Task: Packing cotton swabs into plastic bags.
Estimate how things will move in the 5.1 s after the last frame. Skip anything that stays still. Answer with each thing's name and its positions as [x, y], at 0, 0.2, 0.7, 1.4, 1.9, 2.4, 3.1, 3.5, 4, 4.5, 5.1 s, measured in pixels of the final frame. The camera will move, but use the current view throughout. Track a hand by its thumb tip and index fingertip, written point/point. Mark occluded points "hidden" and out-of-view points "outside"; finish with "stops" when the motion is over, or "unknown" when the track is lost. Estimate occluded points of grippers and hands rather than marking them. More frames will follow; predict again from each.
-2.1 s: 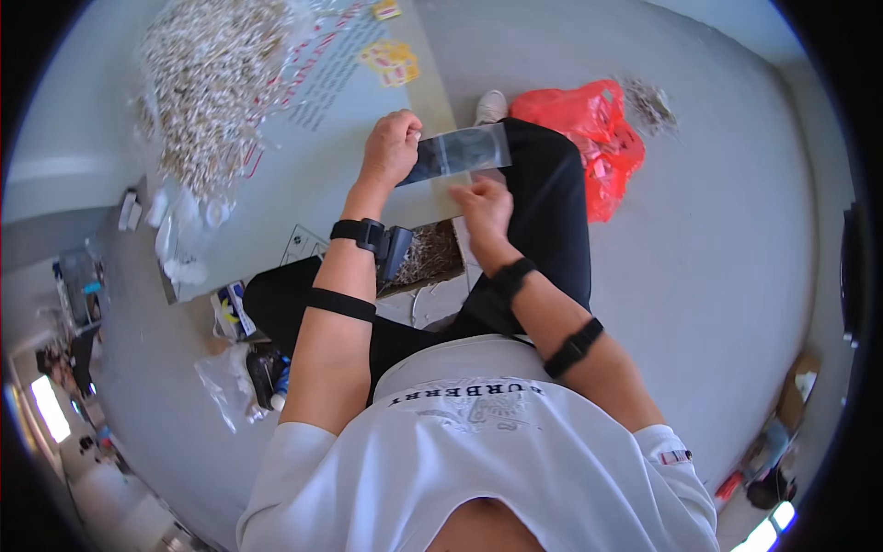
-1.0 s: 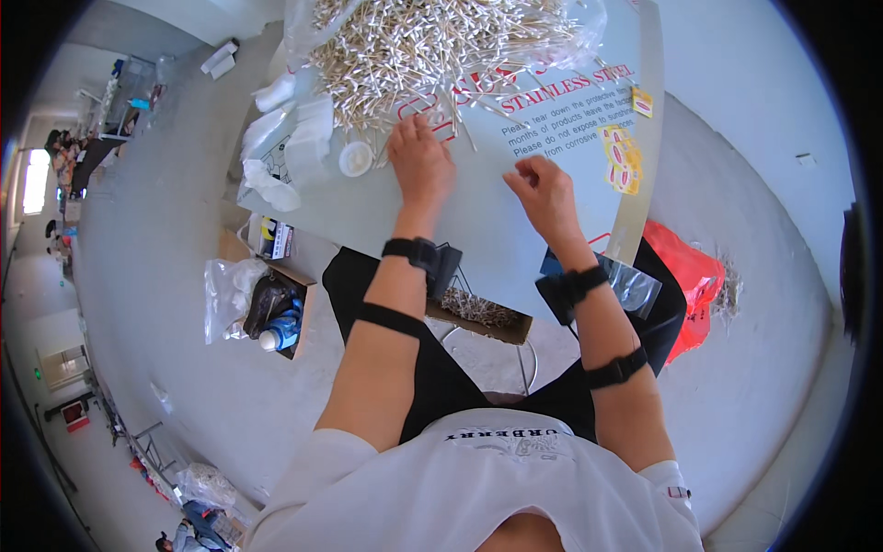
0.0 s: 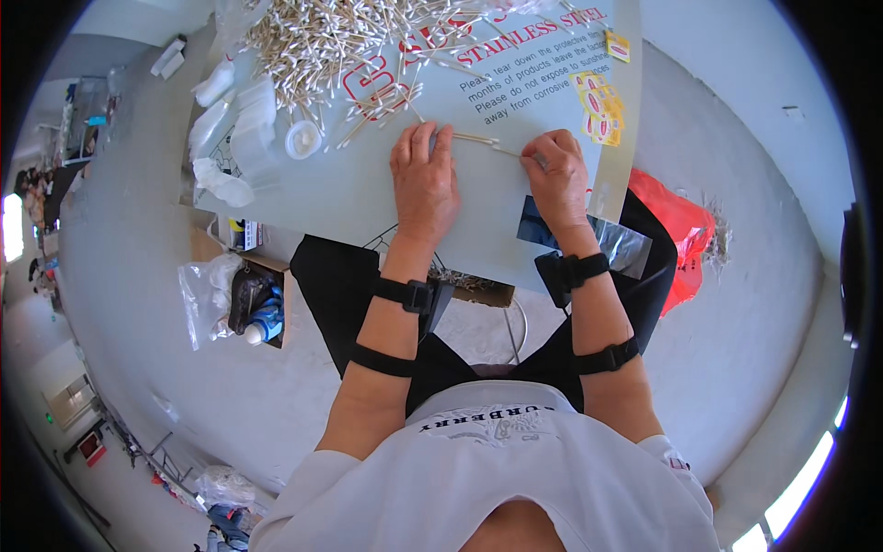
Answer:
bunch of cotton swabs: [473, 139] [484, 147] [480, 162] [497, 177] [516, 175] [498, 190] [502, 196] stops
left hand: [448, 162]/[450, 127] [458, 158]/[463, 132] [413, 115]/[407, 110] [470, 156]/[470, 150] [484, 156]/[488, 152] [481, 192]/[471, 150] [399, 139]/[377, 109] [438, 132]/[436, 117] [442, 150]/[438, 118] [446, 142]/[445, 117] [437, 145]/[428, 115]
right hand: [531, 161]/[531, 149] [500, 181]/[502, 174] [499, 177]/[504, 161] [506, 205]/[523, 158] [516, 200]/[531, 158] [536, 193]/[550, 161] [538, 185]/[538, 170] [537, 177]/[538, 166] [537, 174]/[537, 154] [527, 155]/[528, 150] [520, 213]/[524, 191]

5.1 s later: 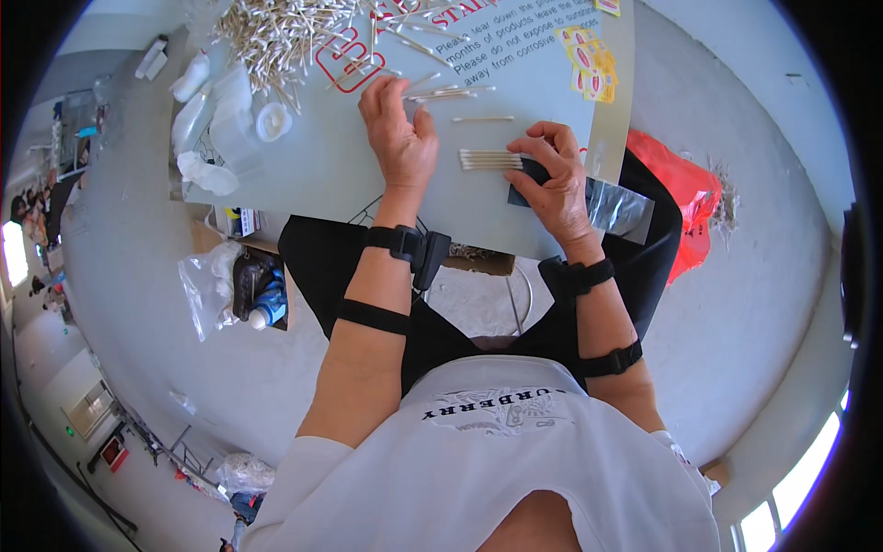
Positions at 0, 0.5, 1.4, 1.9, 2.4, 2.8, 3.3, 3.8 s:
left hand: [420, 111]/[407, 81] [421, 110]/[410, 82] [417, 115]/[411, 86] [421, 116]/[421, 92] [421, 115]/[422, 92] [443, 125]/[447, 115] [433, 105]/[434, 96] [453, 121]/[458, 114]
right hand: [512, 177]/[514, 153] [508, 177]/[511, 158] [490, 122]/[489, 86] [481, 113]/[475, 90] [474, 112]/[471, 86] [491, 120]/[494, 111] [450, 67]/[458, 49] [478, 71]/[481, 69]

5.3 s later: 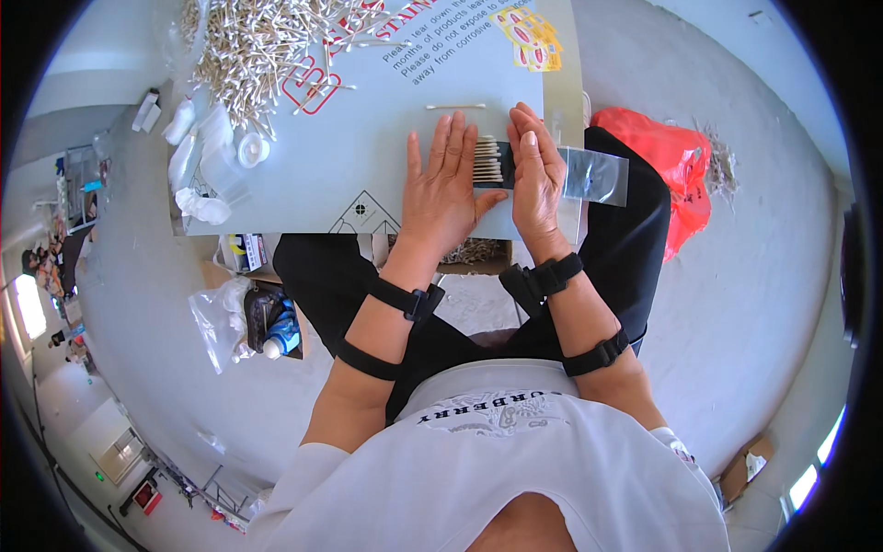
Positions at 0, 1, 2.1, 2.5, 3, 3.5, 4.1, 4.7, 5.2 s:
bunch of cotton swabs: [480, 159] [493, 156] [520, 156] [524, 156] [545, 163] [557, 165] [557, 168] [542, 172] [541, 169]
left hand: [501, 190]/[470, 122] [471, 130]/[463, 101] [532, 192]/[516, 130] [541, 188]/[519, 128] [565, 198]/[541, 139] [560, 178]/[537, 121] [567, 166]/[541, 117] [509, 39]/[488, 18] [494, 36]/[479, 27]
right hand: [531, 130]/[517, 109] [527, 128]/[516, 104] [568, 162]/[572, 166] [560, 162]/[563, 155] [561, 164]/[567, 165] [631, 147]/[637, 151] [578, 155]/[573, 157] [569, 162]/[565, 163] [568, 160]/[566, 160]

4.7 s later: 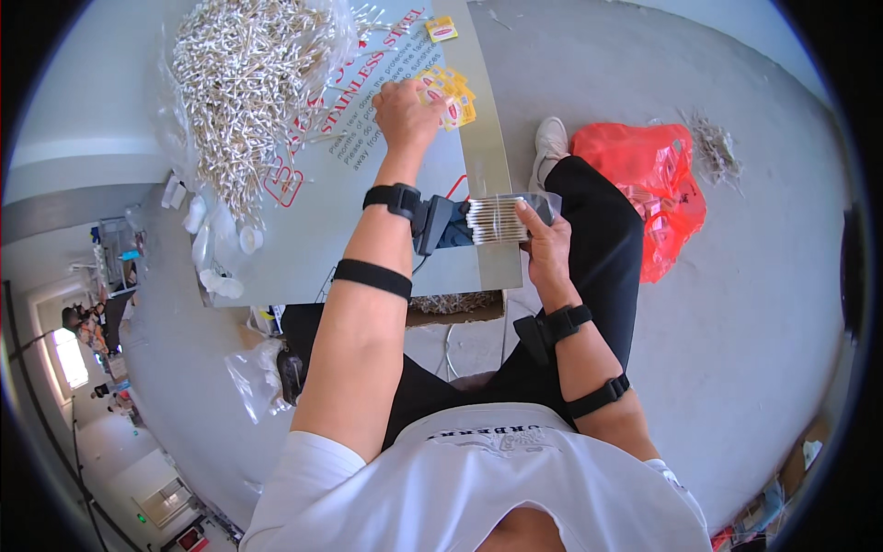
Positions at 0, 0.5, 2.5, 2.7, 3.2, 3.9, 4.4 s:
clear plastic bag: [527, 215] [526, 214] [523, 217] [521, 218] [519, 216] [485, 230] [447, 224]
bunch of cotton swabs: [497, 219] [497, 220] [507, 226] [505, 225] [508, 224] [453, 238] [413, 231]
yellow paper label: [436, 88] [432, 90] [493, 214] stops
left hand: [441, 99]/[418, 84] [428, 100]/[412, 95] [484, 208]/[467, 190] [496, 238]/[456, 189] [510, 248]/[468, 196] [316, 197]/[300, 177] [349, 192]/[346, 180]
right hand: [518, 204]/[517, 205] [516, 202]/[517, 202] [527, 188]/[518, 198] [525, 187]/[517, 197] [521, 187]/[518, 199] [509, 204]/[507, 197] [366, 185]/[366, 161]

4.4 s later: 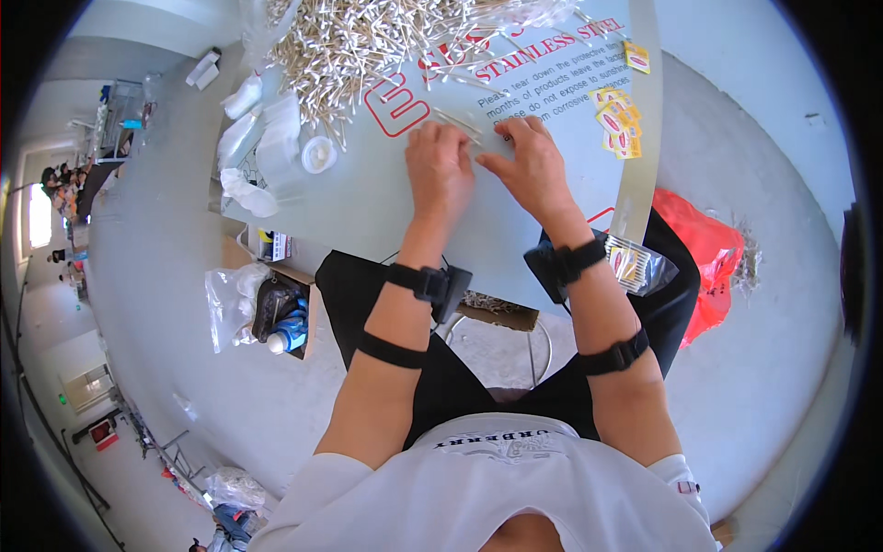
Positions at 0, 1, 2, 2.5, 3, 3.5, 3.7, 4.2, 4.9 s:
bunch of cotton swabs: [462, 130] [467, 202] [476, 183] [483, 179] [515, 206] [500, 199] stops
left hand: [458, 152]/[463, 138] [444, 217]/[438, 199] [454, 198]/[453, 172] [486, 218]/[477, 175] [509, 221]/[512, 178] [471, 120]/[459, 84] [449, 84]/[445, 60] [439, 113]/[436, 107] [440, 113]/[435, 108]
right hand: [489, 156]/[500, 131] [501, 216]/[503, 211] [506, 204]/[508, 190] [520, 267]/[529, 257] [507, 105]/[509, 102] [528, 111]/[527, 97] [507, 63]/[505, 49] [520, 122]/[522, 114] [530, 131]/[531, 130]

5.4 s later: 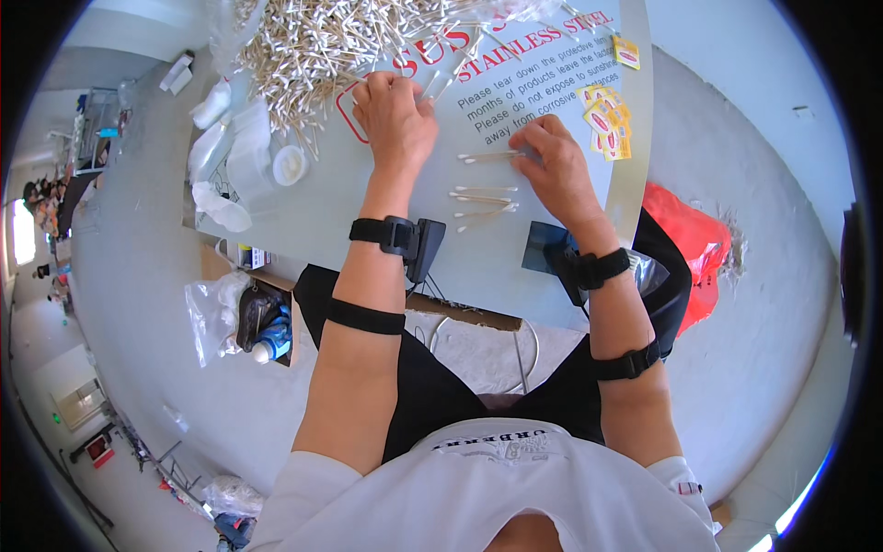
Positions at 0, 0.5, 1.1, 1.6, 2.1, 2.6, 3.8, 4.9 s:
bunch of cotton swabs: [484, 203] [484, 203] [488, 183] [482, 189] [482, 189] [482, 189] [507, 204] [539, 225]
left hand: [425, 104]/[417, 93] [430, 121]/[424, 116] [463, 80]/[449, 82] [407, 147]/[401, 147] [416, 113]/[398, 113] [413, 126]/[413, 124] [510, 222]/[496, 166] [545, 243]/[524, 179]
right hand: [518, 161]/[518, 147] [516, 161]/[518, 152] [516, 177]/[521, 170] [514, 156]/[521, 151] [506, 130]/[511, 122] [466, 54]/[469, 51] [527, 173]/[522, 169] [576, 217]/[567, 192]

